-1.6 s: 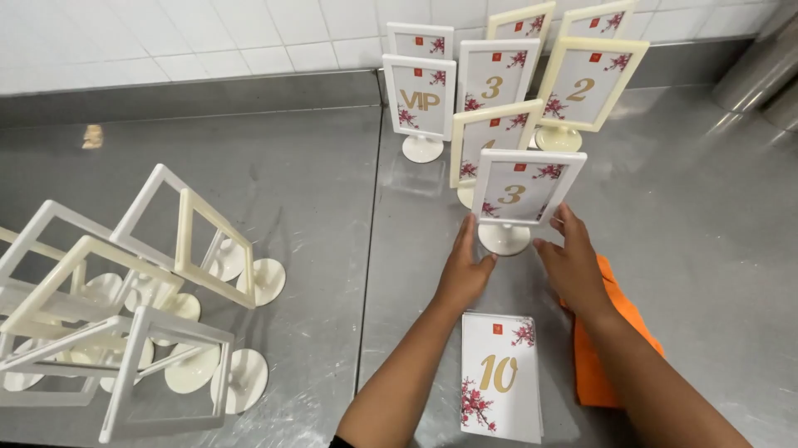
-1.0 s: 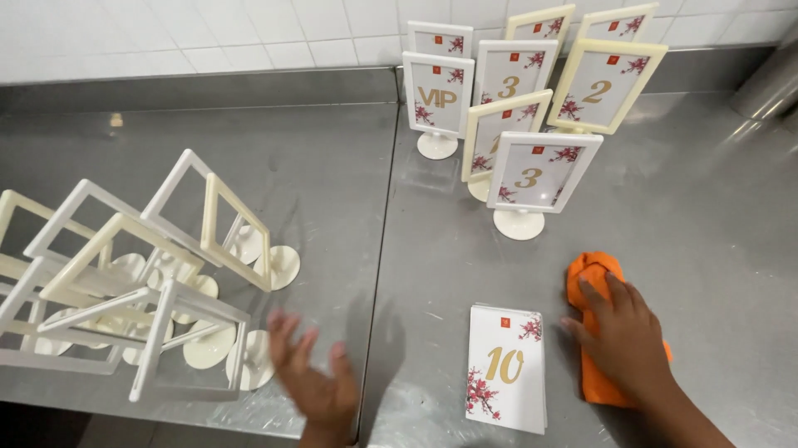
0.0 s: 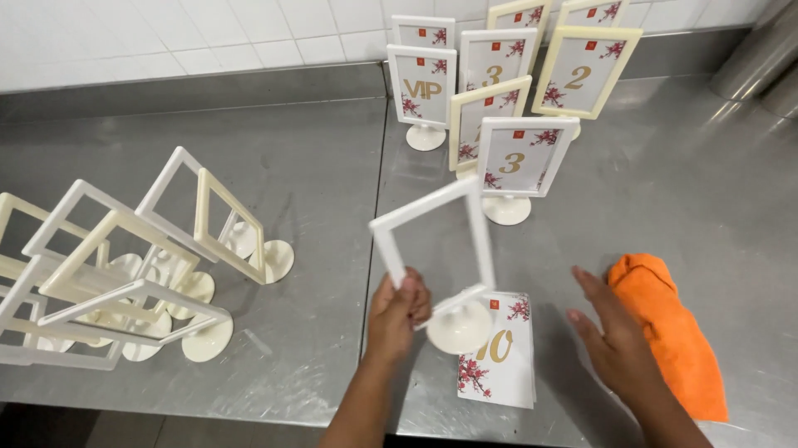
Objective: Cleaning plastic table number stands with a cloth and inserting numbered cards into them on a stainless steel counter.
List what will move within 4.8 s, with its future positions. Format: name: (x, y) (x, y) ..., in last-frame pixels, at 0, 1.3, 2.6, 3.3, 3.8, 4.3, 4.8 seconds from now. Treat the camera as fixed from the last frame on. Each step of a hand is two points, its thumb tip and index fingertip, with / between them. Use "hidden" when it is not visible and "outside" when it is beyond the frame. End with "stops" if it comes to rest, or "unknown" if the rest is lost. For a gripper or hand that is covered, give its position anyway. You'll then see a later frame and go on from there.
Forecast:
orange cloth: (671, 336) (650, 317) (541, 317) (550, 311) (547, 317) (552, 312) (514, 295)
empty white plastic frame stand: (439, 259) (518, 243) (519, 238) (516, 237) (520, 238) (517, 235) (525, 240)
left hand: (409, 278)/(417, 287) (456, 227)/(534, 226) (461, 226)/(537, 221) (459, 225)/(535, 219) (463, 225)/(536, 219) (457, 224)/(532, 220) (469, 226)/(539, 220)
right hand: (570, 315)/(578, 273) (616, 321)/(633, 294) (562, 334)/(541, 307) (575, 332)/(554, 305) (569, 333)/(551, 308) (575, 326)/(557, 302) (541, 333)/(510, 301)

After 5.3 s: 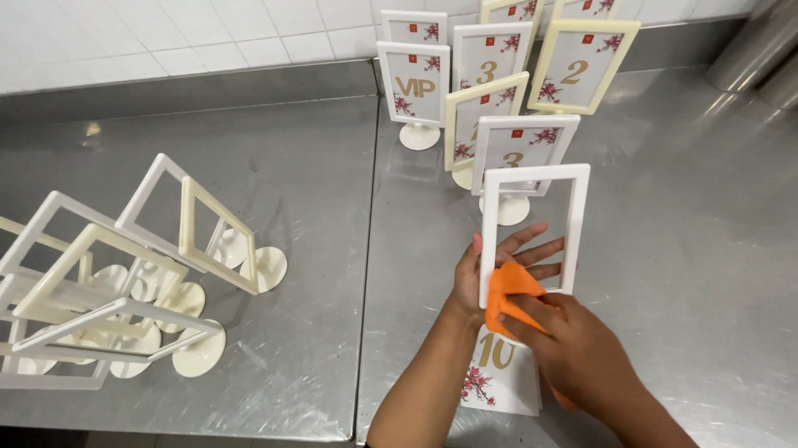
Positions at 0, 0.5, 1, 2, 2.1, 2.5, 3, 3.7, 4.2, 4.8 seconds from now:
orange cloth: (514, 301) (489, 320) (624, 227) (565, 283) (576, 269) (556, 209) (564, 208) (628, 206) (496, 271) (487, 282)
empty white plastic frame stand: (532, 244) (542, 243) (535, 251) (526, 246) (530, 249) (551, 267) (548, 261) (541, 257) (550, 250) (548, 248)
left hand: (473, 230)/(548, 227) (478, 233)/(553, 229) (474, 231)/(548, 233) (461, 231)/(540, 230) (465, 232)/(545, 233) (493, 244)/(558, 249) (488, 243)/(561, 243) (487, 240)/(561, 237) (496, 238)/(553, 236) (485, 235)/(548, 234)
right hand: (544, 341)/(511, 315) (525, 348)/(496, 329) (647, 269)/(636, 227) (582, 317)/(564, 286) (597, 296)/(577, 267) (583, 247)/(555, 218) (590, 250)/(561, 217) (633, 236)/(617, 205) (495, 318)/(477, 286) (495, 325)/(471, 292)

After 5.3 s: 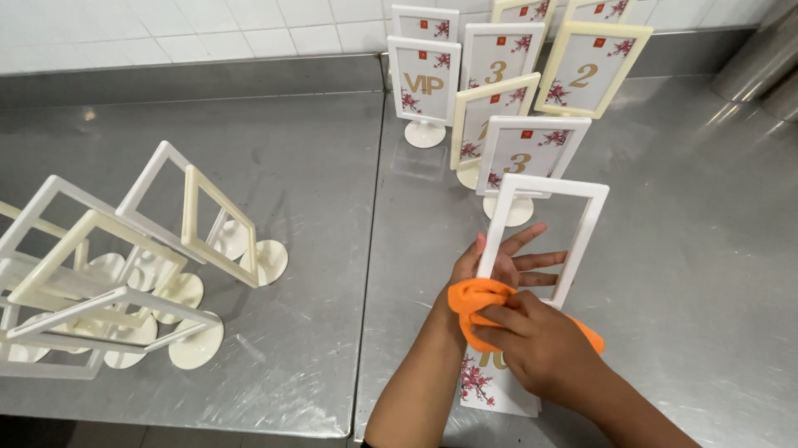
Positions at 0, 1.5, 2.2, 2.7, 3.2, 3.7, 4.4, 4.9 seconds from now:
orange cloth: (484, 311) (665, 329) (644, 326) (602, 342) (565, 343) (560, 329) (563, 325) (559, 318)
empty white plastic frame stand: (540, 249) (548, 225) (543, 252) (535, 245) (536, 245) (530, 242) (526, 239) (524, 238)
left hand: (477, 228)/(544, 228) (466, 232)/(486, 198) (481, 231)/(551, 233) (475, 232)/(545, 224) (476, 230)/(545, 222) (469, 229)/(539, 223) (467, 230)/(534, 216) (463, 227)/(534, 215)
right hand: (505, 346)/(479, 327) (552, 291)/(558, 260) (615, 287)/(626, 258) (646, 356)/(608, 314) (576, 342)/(560, 314) (575, 339)/(560, 312) (591, 336)/(567, 309) (580, 339)/(561, 308)

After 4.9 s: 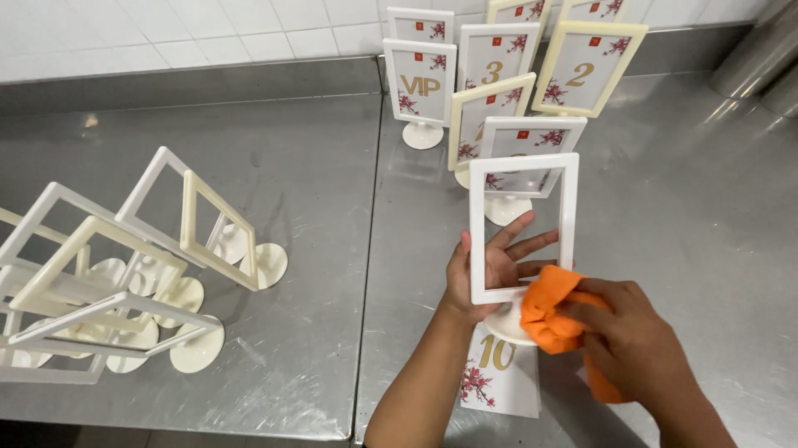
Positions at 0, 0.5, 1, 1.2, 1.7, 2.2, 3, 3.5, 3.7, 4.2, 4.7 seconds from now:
orange cloth: (559, 316) (586, 253) (604, 238) (575, 286) (569, 286) (587, 211) (637, 213) (644, 216) (606, 224) (504, 290) (499, 287)
empty white plastic frame stand: (522, 236) (538, 250) (540, 262) (542, 255) (532, 244) (563, 268) (563, 267) (562, 265) (567, 268) (569, 254) (556, 248)
left hand: (462, 227)/(533, 214) (476, 235)/(549, 228) (477, 245)/(554, 236) (478, 237)/(545, 234) (472, 242)/(539, 224) (507, 256)/(570, 251) (507, 255)/(575, 243) (508, 251)/(573, 242) (513, 248)/(578, 254) (499, 241)/(563, 245) (489, 232)/(558, 235)
right hand: (580, 337)/(561, 306) (606, 291)/(584, 260) (624, 283)/(605, 245) (590, 321)/(572, 293) (586, 321)/(563, 293) (606, 251)/(580, 224) (656, 256)/(629, 223) (664, 258)/(642, 222) (628, 268)/(621, 223) (508, 328)/(492, 297) (515, 321)/(489, 292)

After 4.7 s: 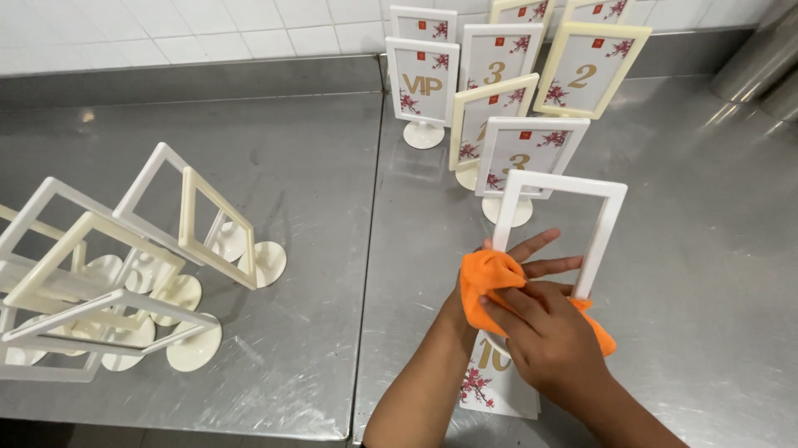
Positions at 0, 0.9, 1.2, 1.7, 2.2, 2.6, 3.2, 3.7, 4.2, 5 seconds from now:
orange cloth: (496, 289) (517, 324) (611, 291) (648, 313) (667, 324) (667, 324) (667, 324) (667, 324) (667, 324) (589, 271)
empty white plastic frame stand: (554, 249) (541, 249) (525, 240) (512, 236) (491, 209) (522, 186) stops
white stand with number 3 card: (526, 162) (526, 162) (526, 162) (526, 162) (526, 162) (549, 142) stops
number 10 card: (497, 360) (497, 360) (497, 360) (497, 360) (497, 360) (497, 360) (497, 360) (502, 331) (501, 356) (501, 356)
clear plastic sheet: hidden hidden hidden hidden hidden hidden (496, 350) (500, 328) (519, 291) (512, 287)
left hand: (487, 233)/(556, 236) (479, 238)/(544, 223) (467, 239)/(529, 212) (493, 258)/(515, 208) (464, 227)/(434, 202) (487, 224)/(464, 193) (483, 323)/(472, 292) (490, 290)/(482, 273) (484, 255)/(562, 267) (475, 244)/(534, 237)
right hand: (513, 323)/(487, 294) (550, 361)/(513, 337) (636, 323)/(610, 289) (590, 310)/(599, 276) (513, 239)/(516, 231) (542, 210)/(553, 208) (520, 331)/(522, 296) (524, 301)/(535, 283) (573, 266)/(575, 250) (602, 288)/(605, 247)

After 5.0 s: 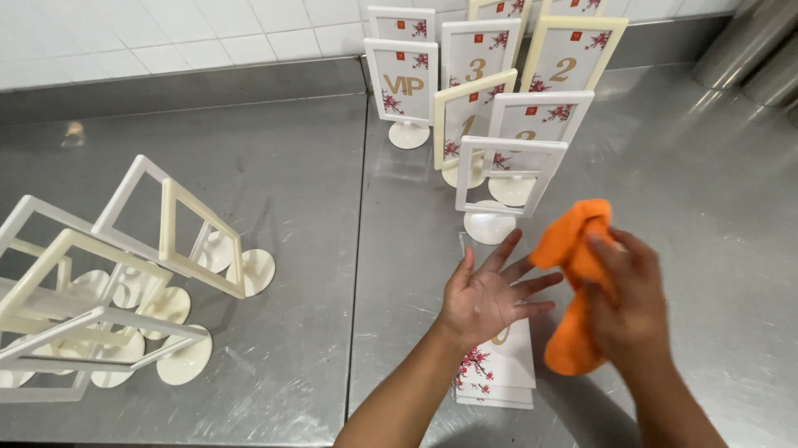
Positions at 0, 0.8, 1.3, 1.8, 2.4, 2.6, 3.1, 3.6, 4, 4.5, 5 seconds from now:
orange cloth: (579, 268) (503, 281) (506, 280) (508, 285) (533, 284) (492, 313) (490, 318) (492, 307) (508, 290) stops
left hand: (465, 244)/(524, 234) (477, 254)/(532, 252) (474, 254)/(528, 246) (462, 251)/(525, 241) (461, 251)/(522, 241) (457, 253)/(514, 239) (455, 251)/(513, 239) (460, 255)/(524, 243) (453, 253)/(525, 243) stops
right hand: (593, 283)/(594, 242) (511, 298)/(498, 272) (520, 304)/(499, 280) (521, 313)/(502, 289) (540, 306)/(526, 281) (512, 334)/(491, 314) (518, 342)/(492, 323) (514, 331)/(492, 312) (523, 318)/(505, 295) (519, 308)/(497, 287) (509, 318)/(497, 287)

